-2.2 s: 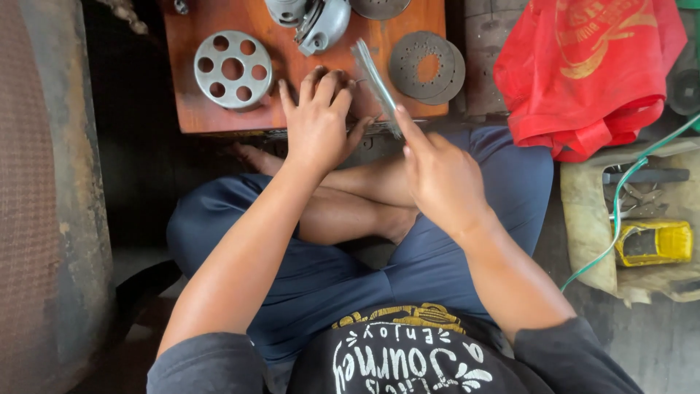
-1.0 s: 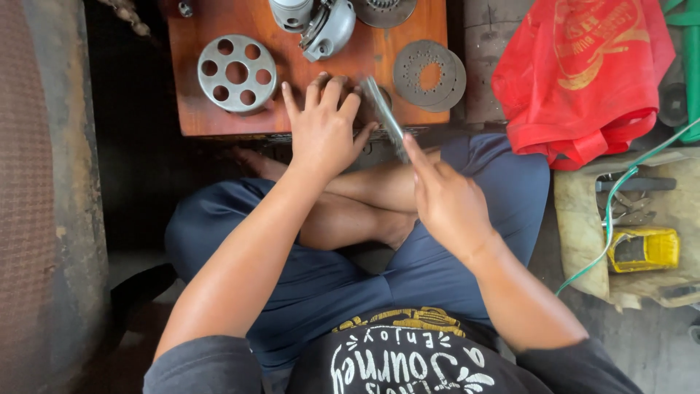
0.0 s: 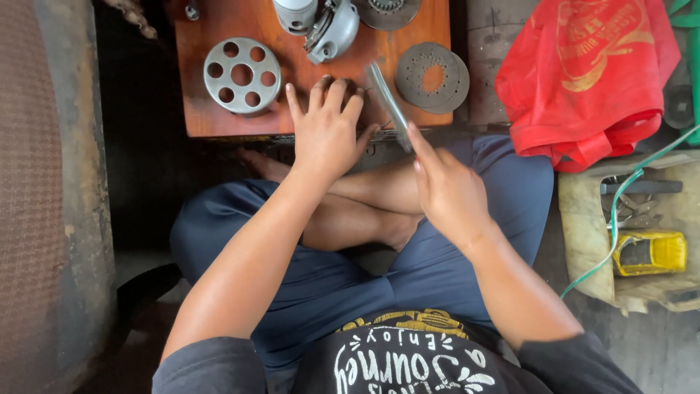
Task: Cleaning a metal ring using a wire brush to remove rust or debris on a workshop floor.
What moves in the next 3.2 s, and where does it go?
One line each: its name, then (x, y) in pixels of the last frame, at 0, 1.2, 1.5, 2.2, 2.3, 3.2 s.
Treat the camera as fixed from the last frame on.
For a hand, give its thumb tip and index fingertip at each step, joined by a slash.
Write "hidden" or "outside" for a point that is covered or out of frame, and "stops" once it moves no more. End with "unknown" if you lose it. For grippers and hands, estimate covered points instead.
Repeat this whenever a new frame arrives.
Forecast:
wire brush with red handle: (398, 117) (402, 138) (396, 107) (399, 137) (393, 104) (407, 127)
left hand: (371, 127)/(359, 94) (370, 127)/(360, 93) (367, 127)/(356, 91) (370, 128)/(358, 96) (370, 129)/(358, 94) (376, 124)/(371, 126)
right hand: (418, 167)/(406, 127) (433, 189)/(418, 153) (419, 161)/(405, 121) (430, 185)/(411, 149) (418, 159)/(403, 118) (435, 176)/(419, 136)

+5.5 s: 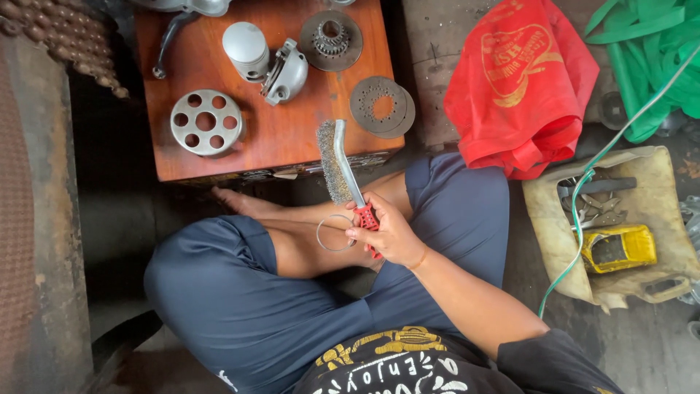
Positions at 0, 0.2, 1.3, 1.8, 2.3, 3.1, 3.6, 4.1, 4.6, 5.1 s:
wire brush with red handle: (345, 177) (344, 178) (344, 178) (341, 180) (359, 172) (357, 121) (347, 128) (318, 235) (333, 233) (362, 253)
thin metal ring: (336, 233) (336, 234) (336, 234) (333, 235) (340, 232) (331, 251) (322, 239) (275, 212) (295, 234) (286, 228)
right hand: (349, 232)/(349, 206) (349, 232)/(349, 206) (349, 234)/(350, 207) (347, 236)/(347, 209) (353, 231)/(356, 202) (336, 221)/(347, 182) (325, 215)/(336, 184) (342, 214)/(338, 210) (329, 213)/(348, 217) (329, 217)/(350, 228)

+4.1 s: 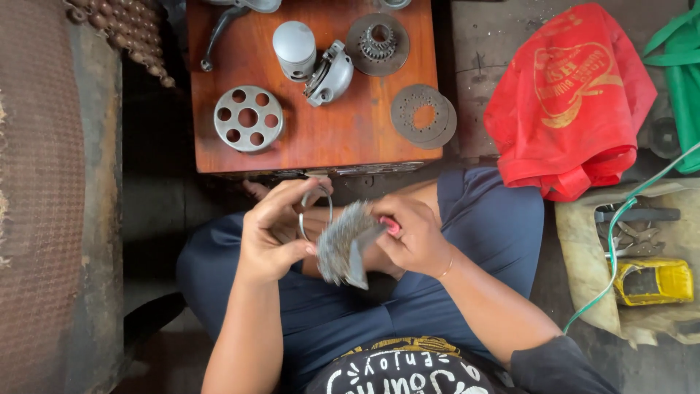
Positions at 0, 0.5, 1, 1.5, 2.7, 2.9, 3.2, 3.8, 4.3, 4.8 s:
wire brush with red handle: (351, 241) (363, 238) (392, 262) (362, 224) (410, 190) (433, 191) (610, 104) (535, 109) (550, 154) (512, 173)
thin metal ring: (315, 216) (334, 240) (326, 233) (324, 235) (308, 208) (316, 209) (325, 206) (332, 209) hidden hidden
left hand: (327, 253)/(317, 180) (350, 280)/(340, 213) (341, 270)/(324, 207) (339, 272)/(327, 205) (328, 235)/(301, 174) (337, 234)/(311, 176) (342, 235)/(322, 177) (346, 238)/(329, 182) unknown
right hand: (378, 222)/(373, 217) (361, 218)/(381, 224) (363, 223)/(382, 235) (371, 229)/(388, 232) (412, 215)/(382, 212) (421, 205)/(424, 198) (606, 111)/(626, 97) (528, 118)/(537, 113) (548, 158)/(559, 138) (520, 188)/(499, 170)

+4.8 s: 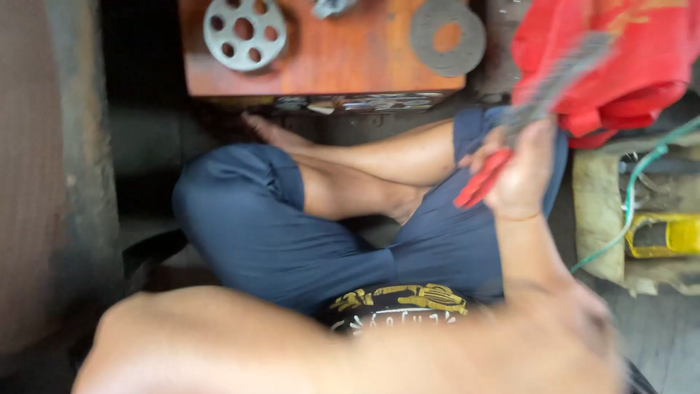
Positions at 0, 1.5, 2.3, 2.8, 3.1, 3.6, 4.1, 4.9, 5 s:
wire brush with red handle: (538, 106) (385, 147) (380, 176) (369, 141) (372, 128) (367, 160) (391, 182) (370, 142) (402, 121)
thin metal ring: hidden (327, 147) (358, 152) (321, 144) (326, 140) (347, 156) (344, 141) (324, 125) (324, 117)
left hand: outside/(641, 291) (346, 186)/(339, 110) (367, 189)/(356, 117) (349, 187)/(328, 104) (352, 186)/(336, 107) (359, 198)/(343, 116) (362, 185)/(350, 109) (350, 173)/(330, 80) (339, 162)/(322, 66)
right hand: (546, 123)/(523, 103) (414, 126)/(381, 72) (419, 139)/(393, 63) (409, 138)/(398, 61) (413, 133)/(401, 61) (406, 138)/(388, 60) (419, 153)/(387, 69) (408, 146)/(377, 81) (421, 142)/(384, 80)

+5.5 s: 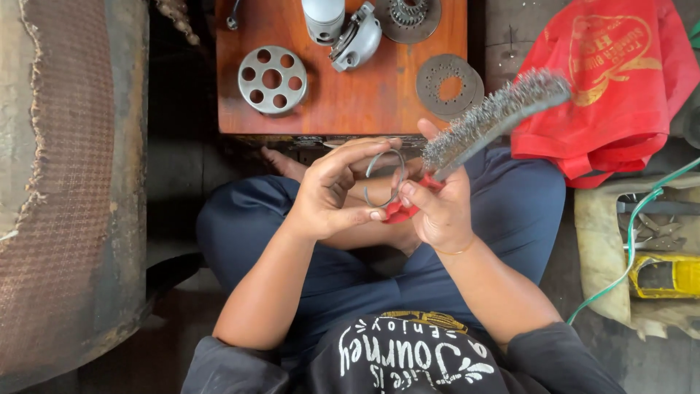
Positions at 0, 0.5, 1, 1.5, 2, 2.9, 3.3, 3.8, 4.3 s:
wire brush with red handle: (479, 134) (478, 177) (387, 178) (396, 206) (484, 134) (491, 156) (480, 193) (472, 128) (480, 166)
thin metal ring: (385, 178) (371, 175) (339, 173) (367, 186) (405, 192) (387, 178) (379, 173) (392, 186) (371, 178)
left hand: (392, 220)/(390, 146) (362, 211)/(383, 139) (353, 221)/(352, 136) (378, 223)/(364, 150) (419, 225)/(410, 169) (380, 198)/(401, 143) (366, 197)/(389, 138) (374, 208)/(409, 157) (369, 228)/(382, 148)
right hand: (401, 187)/(424, 121) (475, 215)/(439, 134) (423, 203)/(409, 139) (424, 216)/(402, 142) (415, 184)/(435, 122) (430, 194)/(461, 121) (468, 188)/(466, 117) (405, 180)/(423, 119) (439, 212)/(450, 139)

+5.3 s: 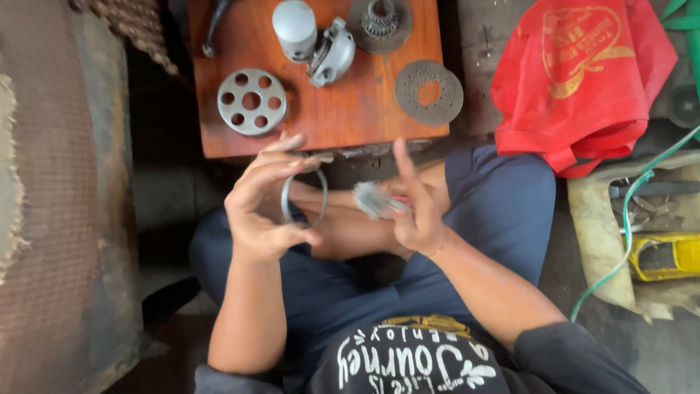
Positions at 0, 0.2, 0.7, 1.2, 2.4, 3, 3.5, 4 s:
wire brush with red handle: (377, 201) (359, 191) (383, 205) (358, 183) (358, 192) (350, 220) (366, 206) (333, 191)
thin metal ring: (304, 197) (324, 196) (314, 190) (295, 194) (327, 193) (321, 206) (306, 199) (310, 197)
left hand: (328, 240)/(311, 159) (340, 243)/(327, 164) (332, 240)/(320, 163) (316, 250)/(306, 165) (337, 236)/(334, 155) (332, 246)/(328, 166) (327, 239)/(314, 164) (332, 245)/(312, 168)
right hand: (391, 211)/(385, 165) (378, 208)/(388, 144) (392, 231)/(400, 136) (398, 207)/(385, 139) (380, 214)/(377, 138) (386, 219)/(371, 149) (384, 228)/(370, 154) (372, 207)/(345, 172)

